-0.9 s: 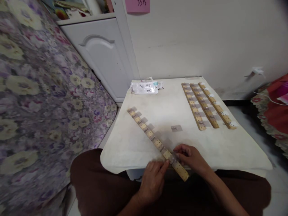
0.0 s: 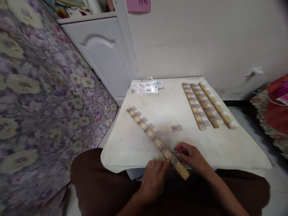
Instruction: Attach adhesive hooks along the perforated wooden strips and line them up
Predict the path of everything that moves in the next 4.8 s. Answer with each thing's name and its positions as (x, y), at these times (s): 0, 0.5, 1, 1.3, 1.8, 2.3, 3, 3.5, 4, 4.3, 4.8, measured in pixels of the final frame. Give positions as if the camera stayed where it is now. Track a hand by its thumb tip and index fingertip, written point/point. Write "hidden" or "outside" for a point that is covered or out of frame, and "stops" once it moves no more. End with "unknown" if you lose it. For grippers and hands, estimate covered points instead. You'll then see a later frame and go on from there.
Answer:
clear adhesive hook: (176, 128) (176, 128) (176, 128) (176, 128) (176, 128) (175, 128) (188, 152) (184, 170) stops
left hand: (162, 173)/(170, 160) (161, 174)/(170, 161) (161, 176)/(168, 167) (162, 177)/(169, 173) (162, 177)/(169, 175) (161, 179)/(168, 177) (176, 187)/(181, 185) (182, 183)/(185, 176) unknown
right hand: (177, 155)/(175, 152) (178, 153)/(176, 149) (186, 177)/(186, 168) (185, 179)/(184, 175) (186, 162)/(185, 160) (179, 130)/(178, 125) (192, 147)/(190, 149) (185, 165)/(184, 168) (185, 163)/(183, 165) stops

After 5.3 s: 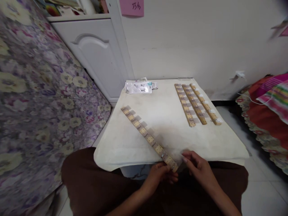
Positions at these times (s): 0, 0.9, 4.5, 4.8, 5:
perforated wooden strip: (147, 136) (147, 136) (171, 99) stops
right hand: (183, 159)/(181, 157) (174, 166)/(173, 171) (177, 123)/(177, 125) (179, 125)/(178, 126) (179, 126)/(180, 127)

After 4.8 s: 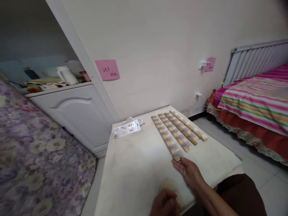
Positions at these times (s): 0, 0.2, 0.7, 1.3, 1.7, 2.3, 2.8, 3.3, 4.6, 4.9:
left hand: (176, 199)/(175, 198) (174, 179)/(173, 175) (175, 163)/(175, 158) (176, 164)/(178, 160) (177, 164)/(176, 160) (180, 181)/(180, 176) (181, 184)/(181, 182) (187, 184)/(181, 174) (176, 168)/(158, 149) (176, 169)/(160, 150)
right hand: (180, 157)/(179, 158) (180, 158)/(181, 159) (182, 160)/(183, 159) (186, 161)/(183, 159) (186, 163)/(183, 159) (196, 179)/(192, 173) (198, 191)/(190, 182) (196, 181)/(190, 164) (202, 158)/(212, 130) (202, 158)/(210, 132)

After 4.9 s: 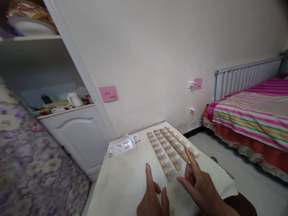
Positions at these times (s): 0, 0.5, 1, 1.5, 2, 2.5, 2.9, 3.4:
left hand: (158, 188)/(143, 168) (160, 189)/(146, 169) (167, 190)/(166, 180) (166, 178)/(168, 176) (166, 176)/(168, 177) (166, 177)/(168, 177) (165, 179)/(167, 176) (163, 178)/(165, 174)
right hand: (182, 176)/(187, 150) (183, 177)/(186, 153) (180, 184)/(181, 181) (176, 179)/(176, 176) (174, 178)/(174, 174) (173, 179)/(174, 177) (172, 178)/(173, 178) (170, 176)/(172, 177)

